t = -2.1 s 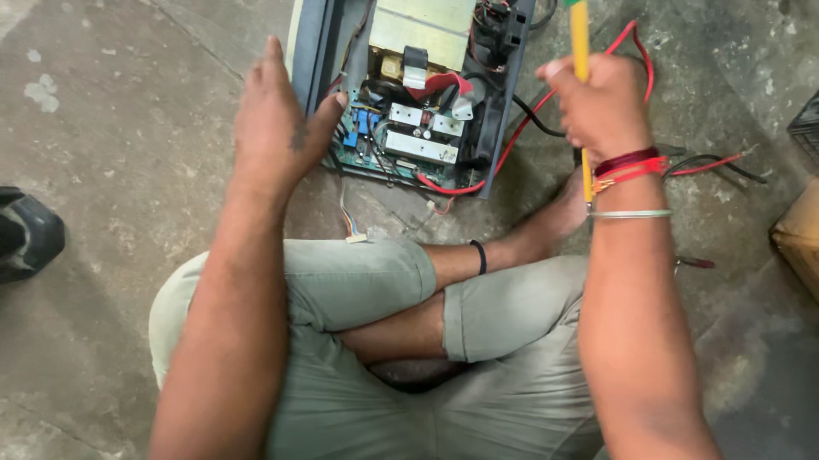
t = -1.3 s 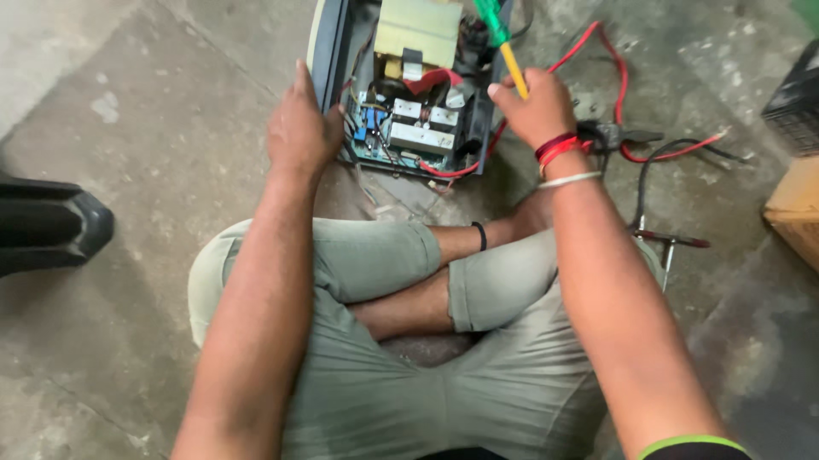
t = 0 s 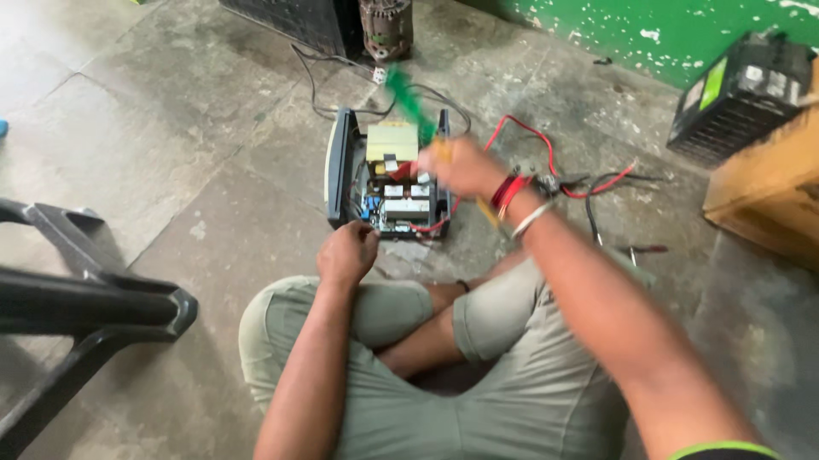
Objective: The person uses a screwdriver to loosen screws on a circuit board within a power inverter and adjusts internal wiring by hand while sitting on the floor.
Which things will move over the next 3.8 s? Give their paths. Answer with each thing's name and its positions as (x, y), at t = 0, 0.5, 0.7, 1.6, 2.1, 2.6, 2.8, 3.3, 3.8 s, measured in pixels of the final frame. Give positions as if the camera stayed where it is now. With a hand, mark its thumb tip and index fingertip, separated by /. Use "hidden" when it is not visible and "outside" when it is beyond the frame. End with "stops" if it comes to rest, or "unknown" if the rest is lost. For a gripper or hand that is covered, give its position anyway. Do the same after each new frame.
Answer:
green-handled screwdriver with yellow shaft: (439, 146) (439, 257) (454, 250) (454, 147) (443, 136) (404, 179) stops
open power inverter with attached cables: (389, 175) (390, 160) (381, 167) (397, 166) (364, 161) stops
left hand: (378, 233)/(372, 232) (336, 190)/(329, 163) (337, 197)/(310, 176) (352, 206)/(328, 194) (380, 210)/(384, 203) (394, 220)/(401, 220) (396, 218)/(399, 219) stops
right hand: (423, 161)/(419, 171) (428, 251)/(425, 244) (434, 250)/(432, 249) (447, 163)/(440, 162) (438, 145)/(427, 156) (395, 190)/(388, 189) stops

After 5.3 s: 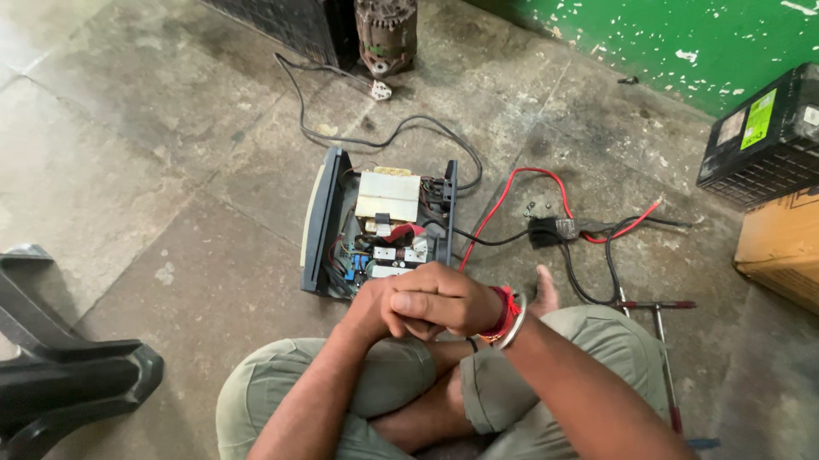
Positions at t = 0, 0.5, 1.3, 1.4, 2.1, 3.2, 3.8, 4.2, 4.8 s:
green-handled screwdriver with yellow shaft: hidden (428, 252) (431, 272) (432, 276) (428, 266) (420, 267) (423, 266) (424, 260) (424, 269)
left hand: (420, 308)/(412, 288) (421, 284)/(409, 287) (415, 292)/(411, 283) (415, 292)/(412, 280) (414, 292)/(417, 279) (411, 294)/(409, 274) (413, 293)/(404, 292) (413, 288)/(419, 277) (403, 294)/(401, 291)
right hand: (404, 302)/(408, 331) (408, 264)/(407, 215) (419, 289)/(414, 269) (407, 292)/(421, 270) (419, 281)/(416, 274) (411, 284)/(420, 274) (403, 287)/(431, 276) (417, 278)/(429, 269) (415, 283)/(415, 275)

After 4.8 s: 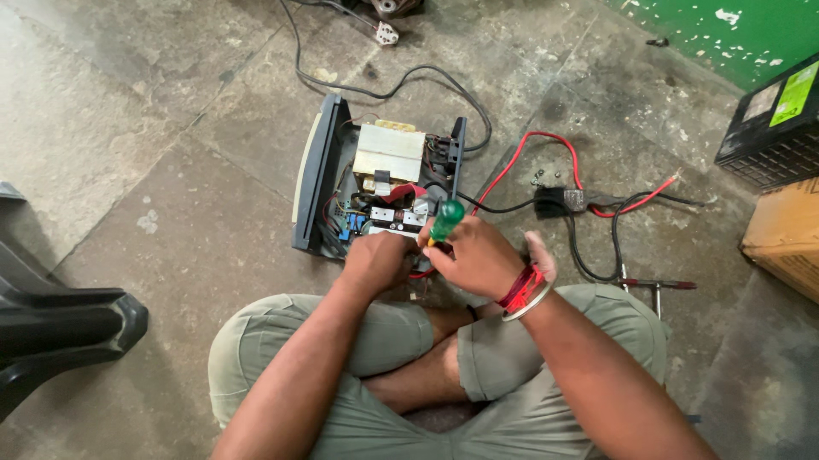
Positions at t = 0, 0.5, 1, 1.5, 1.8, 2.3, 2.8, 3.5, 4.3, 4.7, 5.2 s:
green-handled screwdriver with yellow shaft: (436, 235) (445, 251) (501, 192) (442, 183) (444, 184) (444, 183) (446, 178) (432, 215) (469, 172) (455, 179) (457, 182)
left hand: (409, 260)/(407, 256) (413, 268)/(407, 269) (413, 252)/(407, 251) (419, 210)/(420, 192) (423, 209)/(423, 199) (422, 210)/(423, 199) (419, 203)/(419, 196) (397, 243)/(396, 240) (439, 211)/(436, 204) (439, 209)/(425, 206) (437, 214)/(436, 188)
right hand: (426, 249)/(426, 241) (427, 264)/(426, 252) (470, 204)/(471, 188) (424, 191)/(426, 178) (426, 190)/(431, 182) (424, 192)/(430, 185) (429, 189)/(429, 184) (428, 220)/(429, 198) (447, 160)/(451, 173) (432, 198)/(458, 187) (434, 197)/(444, 186)

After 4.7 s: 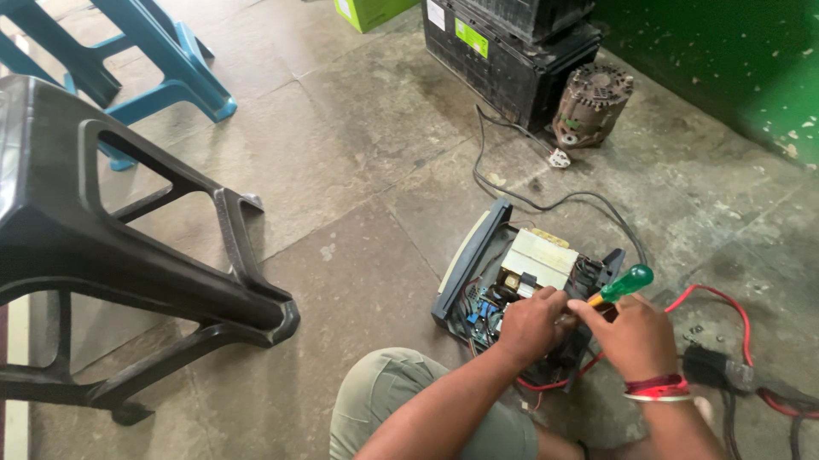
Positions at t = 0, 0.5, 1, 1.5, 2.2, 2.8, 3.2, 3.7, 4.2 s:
green-handled screwdriver with yellow shaft: (603, 295) (603, 297) (595, 295) (595, 302) (594, 299) (588, 291) (591, 307) (598, 298) (593, 295)
left hand: (576, 318)/(561, 310) (574, 321)/(578, 297) (569, 324)/(577, 297) (567, 320)/(563, 302) (563, 323)/(572, 303) (560, 314)/(561, 306) (564, 319)/(556, 302) (560, 320)/(565, 301) (559, 309)/(565, 297)
right hand: (574, 305)/(602, 303) (575, 305)/(587, 297) (572, 303)/(588, 302) (567, 309)/(578, 291) (563, 298)/(584, 294) (563, 306)/(570, 270) (554, 295)/(586, 306) (568, 303)/(584, 294) (577, 305)/(575, 296)

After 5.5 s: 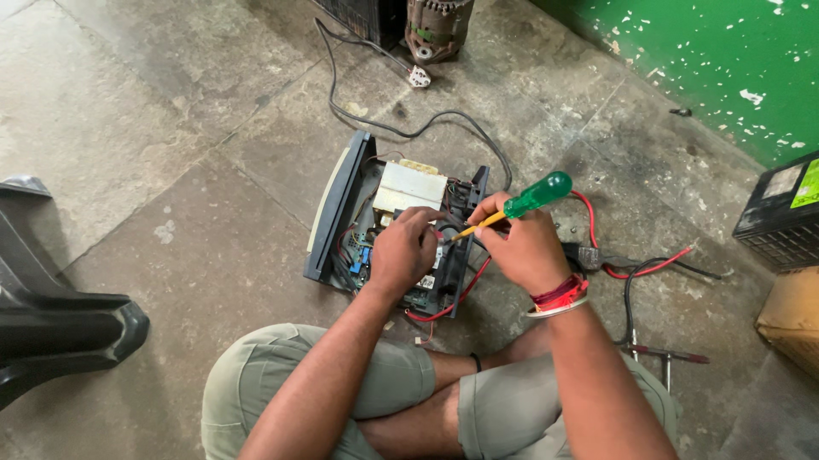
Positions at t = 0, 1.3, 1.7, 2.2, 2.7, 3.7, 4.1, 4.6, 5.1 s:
green-handled screwdriver with yellow shaft: (503, 213) (611, 202) (608, 199) (542, 198) (453, 220) (400, 273) stops
open power inverter with attached cables: (398, 226) (398, 226) (394, 230) (408, 235) (417, 230) stops
left hand: (429, 231)/(441, 217) (387, 202)/(402, 191) (324, 225)/(290, 243) (357, 258)/(321, 258) (364, 238)/(342, 249) (377, 253)/(373, 246) (375, 252)/(374, 246) (373, 265)/(383, 256) (391, 289)/(382, 288)
right hand: (479, 228)/(479, 216) (536, 216)/(543, 201) (535, 213)/(544, 196) (480, 221)/(487, 205) (420, 235)/(424, 225) (382, 290)/(385, 277) stops

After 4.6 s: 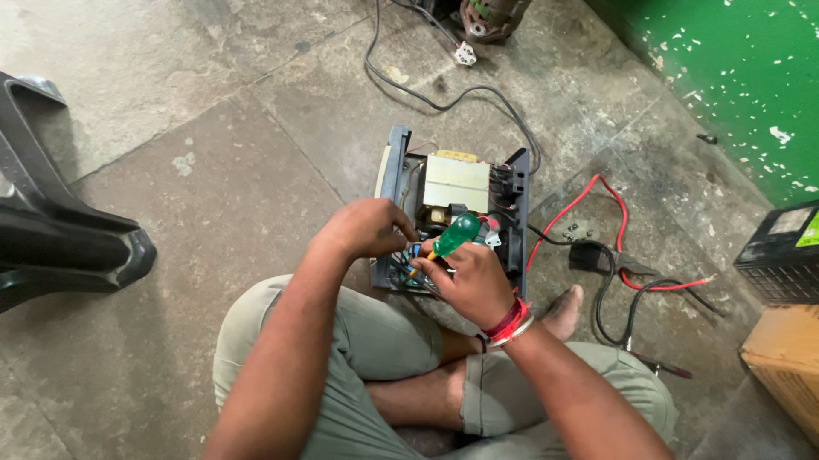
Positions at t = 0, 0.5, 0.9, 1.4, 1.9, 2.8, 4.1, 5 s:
green-handled screwdriver with yellow shaft: (436, 252) (439, 256) (439, 257) (437, 263) (445, 286) (441, 274) (419, 258) (424, 257)
left hand: (402, 245)/(412, 237) (415, 272)/(404, 268) (415, 276)/(407, 269) (408, 282)/(409, 271) (403, 283)/(390, 276) (412, 278)/(395, 267) (404, 281)/(402, 272) (406, 280)/(401, 273)
right hand: (414, 264)/(422, 250) (416, 270)/(424, 257) (415, 272)/(422, 260) (413, 289)/(418, 240) (415, 283)/(413, 290) (407, 286)/(424, 260) (411, 270)/(413, 252) (402, 271)/(432, 267)

